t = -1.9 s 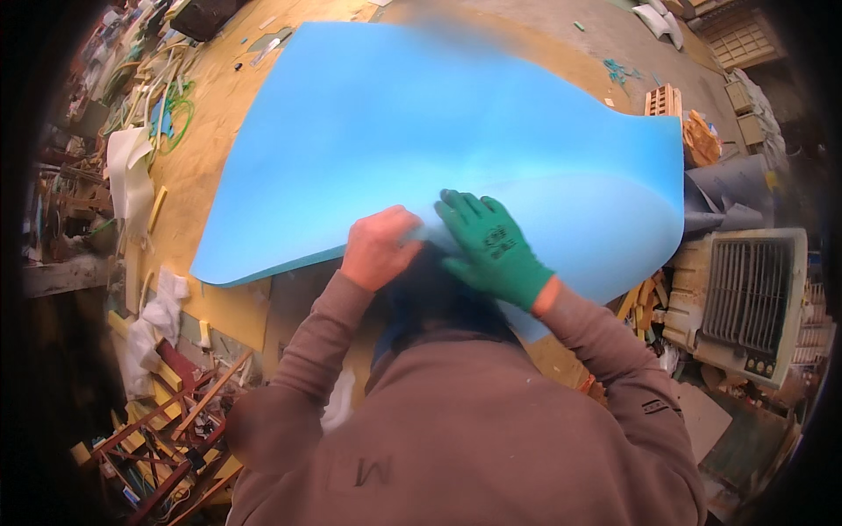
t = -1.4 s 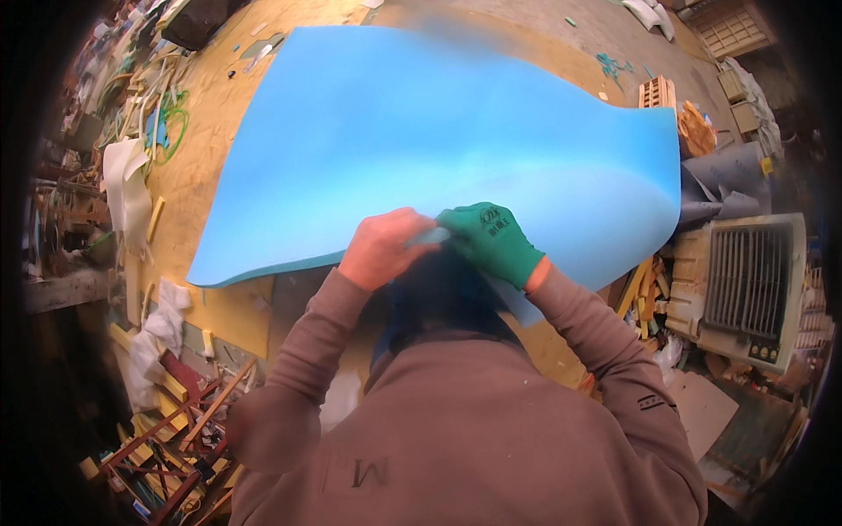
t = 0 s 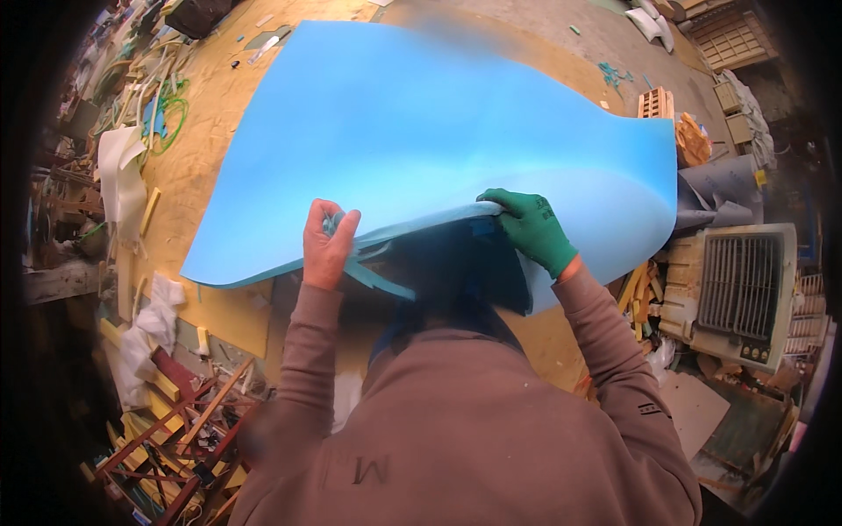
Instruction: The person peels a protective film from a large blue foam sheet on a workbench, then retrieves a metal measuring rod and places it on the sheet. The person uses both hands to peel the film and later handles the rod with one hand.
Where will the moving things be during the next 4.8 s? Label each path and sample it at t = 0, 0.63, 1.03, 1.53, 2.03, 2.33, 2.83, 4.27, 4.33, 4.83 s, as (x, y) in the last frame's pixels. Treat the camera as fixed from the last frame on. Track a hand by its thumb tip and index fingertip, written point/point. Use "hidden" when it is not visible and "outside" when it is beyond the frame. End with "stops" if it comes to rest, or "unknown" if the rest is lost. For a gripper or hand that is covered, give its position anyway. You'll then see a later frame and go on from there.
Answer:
large blue foam sheet: (434, 145) (415, 147) (398, 139) (401, 133) (396, 127) (364, 118) (362, 110) (328, 116) (328, 118) (311, 113)
bunch of thin blue peeled strips: (350, 260) (409, 226) (318, 256) (318, 230) (365, 209) (312, 203) (327, 206) (250, 201) (251, 206) (275, 183)
left hand: (359, 215)/(346, 217) (409, 229)/(399, 220) (330, 214)/(330, 222) (341, 201)/(330, 197) (364, 211)/(360, 203) (324, 202)/(313, 203) (336, 161)/(328, 177) (270, 177)/(261, 172) (271, 191)/(262, 175) (272, 187)/(264, 185)
right hand: (499, 215)/(485, 202) (434, 230)/(427, 199) (447, 209)/(436, 194) (440, 205)/(430, 193) (403, 211)/(397, 185) (406, 192)/(400, 177) (407, 194)/(397, 177) (381, 181)/(368, 166) (381, 181)/(368, 166) (303, 179)/(299, 165)

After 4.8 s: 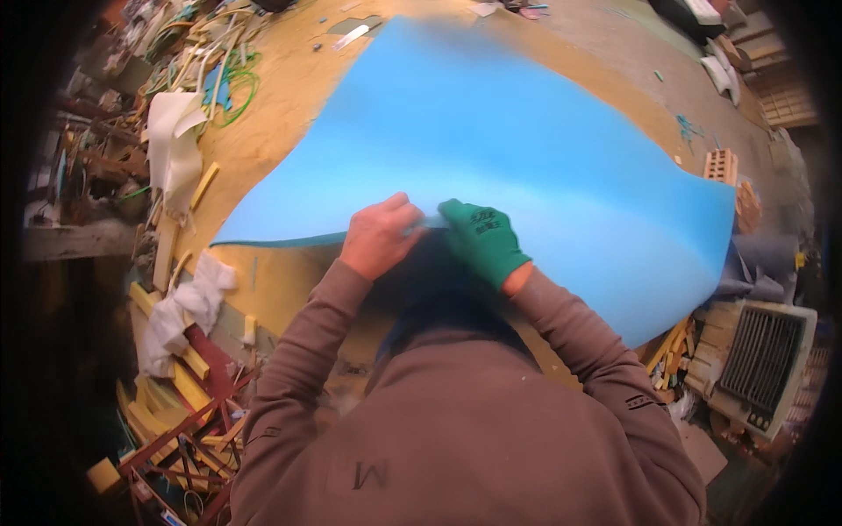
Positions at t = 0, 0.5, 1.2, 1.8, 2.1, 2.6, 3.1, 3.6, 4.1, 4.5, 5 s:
large blue foam sheet: (474, 158) (462, 146) (429, 135) (414, 128) (413, 133) (403, 123) (408, 125) (403, 117) (410, 114) stops
bunch of thin blue peeled strips: (421, 225) (382, 236) (382, 204) (345, 211) (338, 206) (312, 186) (312, 195) (306, 221) (313, 186) (316, 185) (320, 184)
left hand: (415, 228)/(408, 225) (378, 188)/(381, 200) (379, 208)/(372, 200) (369, 178)/(357, 186) (346, 212)/(346, 186) (316, 188)/(306, 190) (330, 177)/(327, 176) (337, 180)/(338, 179) (328, 178)/(328, 173) (344, 176)/(341, 167) (330, 181)/(333, 169)
right hand: (454, 228)/(452, 212) (476, 206)/(467, 195) (425, 204)/(414, 181) (442, 201)/(435, 186) (445, 208)/(437, 188) (382, 188)/(381, 179) (388, 188)/(385, 175) (384, 185)/(384, 174) (383, 171)/(386, 164) stops

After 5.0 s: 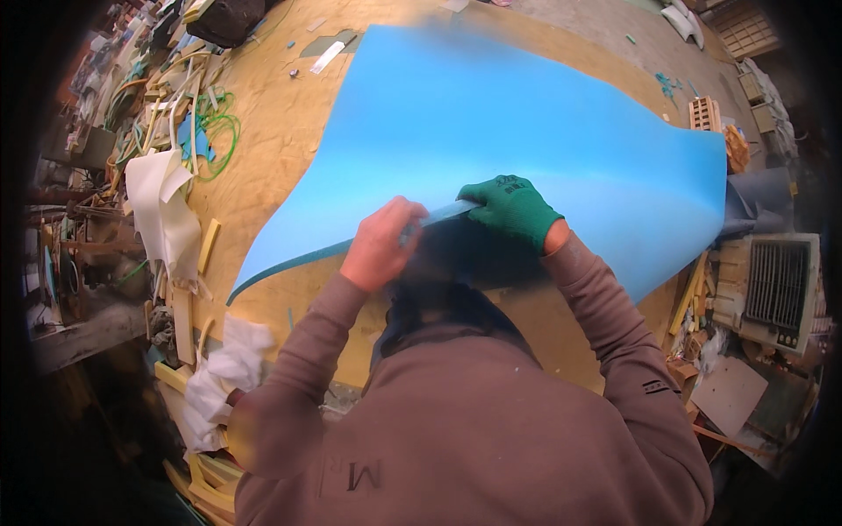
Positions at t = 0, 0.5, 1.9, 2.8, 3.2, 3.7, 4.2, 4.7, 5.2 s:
large blue foam sheet: (489, 151) (476, 152) (444, 150) (406, 155) (391, 157) (376, 129) (396, 103) (393, 98) (398, 106)
bunch of thin blue peeled strips: (408, 237) (344, 254) (341, 220) (323, 232) (306, 224) (283, 215) (282, 175) (239, 166) (247, 162)
left hand: (416, 231)/(421, 219) (345, 240)/(345, 228) (350, 222)/(342, 215) (328, 236)/(324, 218) (316, 216)/(308, 214) (273, 172)/(274, 187) (291, 171)/(285, 163) (255, 149)/(248, 155) (255, 167)/(258, 141)
right hand: (469, 207)/(466, 198) (481, 201)/(477, 189) (412, 201)/(405, 193) (432, 211)/(420, 197) (366, 205)/(357, 186) (380, 180)/(373, 162) (357, 157)/(348, 134) (349, 153)/(340, 136) (366, 157)/(359, 137)

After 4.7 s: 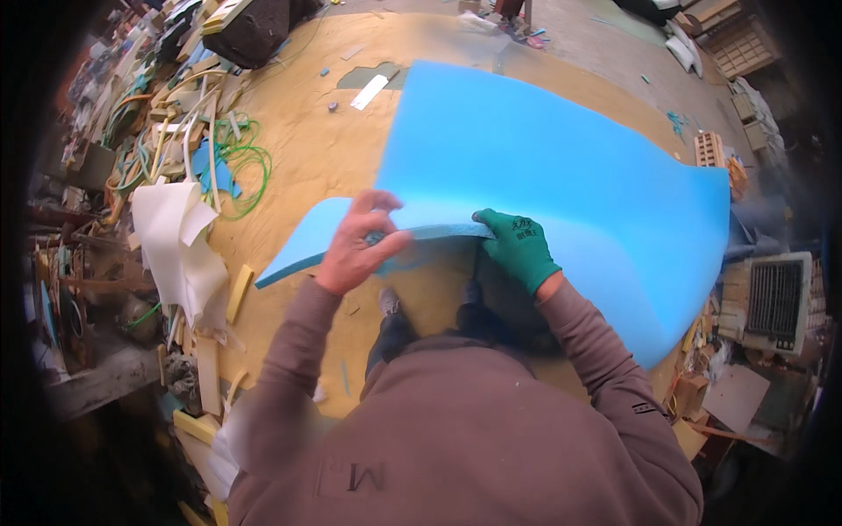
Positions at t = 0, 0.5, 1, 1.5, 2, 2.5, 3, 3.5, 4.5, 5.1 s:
large blue foam sheet: (539, 187) (540, 194) (522, 187) (528, 189) (518, 189) (518, 194) (501, 188) (498, 200) (497, 276) (493, 269)
bunch of thin blue peeled strips: (384, 252) (374, 240) (360, 234) (346, 227) (360, 249) (335, 230) (317, 216) (264, 242) (211, 358) (207, 335)
left hand: (410, 234)/(394, 238) (383, 246)/(388, 215) (388, 215)/(378, 210) (357, 185)/(356, 187) (373, 221)/(369, 211) (352, 211)/(345, 212) (318, 223)/(312, 208) (280, 239)/(267, 235) (193, 312)/(199, 323) (221, 324)/(217, 326)
right hand: (489, 236)/(478, 216) (504, 240)/(496, 218) (452, 227)/(443, 199) (480, 228)/(468, 203) (438, 220)/(424, 192) (436, 222)/(423, 199) (444, 220)/(434, 196) (407, 237)/(400, 219) (404, 343)/(398, 324) (400, 386)/(407, 376)

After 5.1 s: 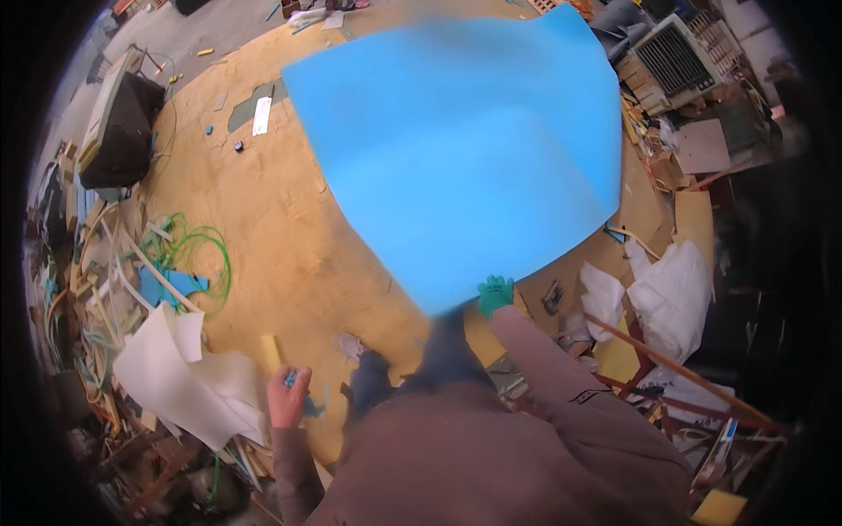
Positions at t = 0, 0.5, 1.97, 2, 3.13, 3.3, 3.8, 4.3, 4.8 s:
large blue foam sheet: (474, 151) (445, 151) (499, 163) stops
bunch of thin blue peeled strips: (300, 393) (254, 357) (265, 35) (266, 34) (315, 9) outside outside hidden hidden
left hand: (304, 369)/(300, 379) (229, 313)/(241, 323) (263, 26)/(263, 32) (266, 23)/(267, 28) (337, 2)/(338, 6) outside outside (416, 24)/(416, 23) (408, 54)/(407, 56)
right hand: (483, 299)/(479, 288) (367, 323)/(369, 314) (260, 22)/(264, 29) (263, 18)/(268, 25) (422, 82)/(420, 86) (412, 66)/(411, 70) (394, 38)/(393, 46) (281, 116)/(283, 120) (327, 153)/(330, 154)

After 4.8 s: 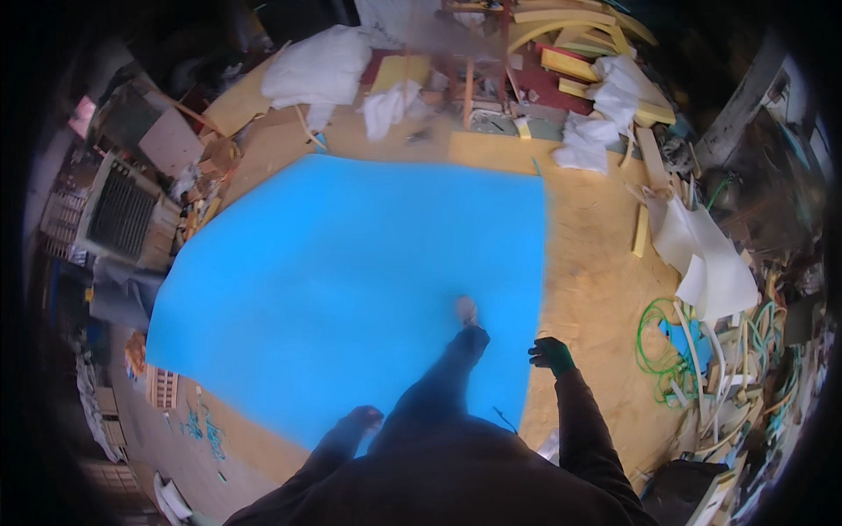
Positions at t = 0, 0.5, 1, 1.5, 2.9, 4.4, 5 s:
long brown measuring rod: (426, 90) (426, 90) (426, 90) (426, 90) (308, 39) (463, 333) (538, 410)
left hand: (380, 415)/(379, 417) (407, 280)/(409, 278) (401, 322)/(408, 327) (440, 239)/(444, 244) (567, 160)/(567, 165) (644, 195)/(640, 194) (685, 339)/(683, 336)
right hand: (542, 343)/(536, 345) (591, 329)/(590, 332) (518, 155)/(522, 157) (444, 61)/(436, 59) (345, 83)/(340, 87) (428, 289)/(429, 281) (530, 359)/(524, 354)

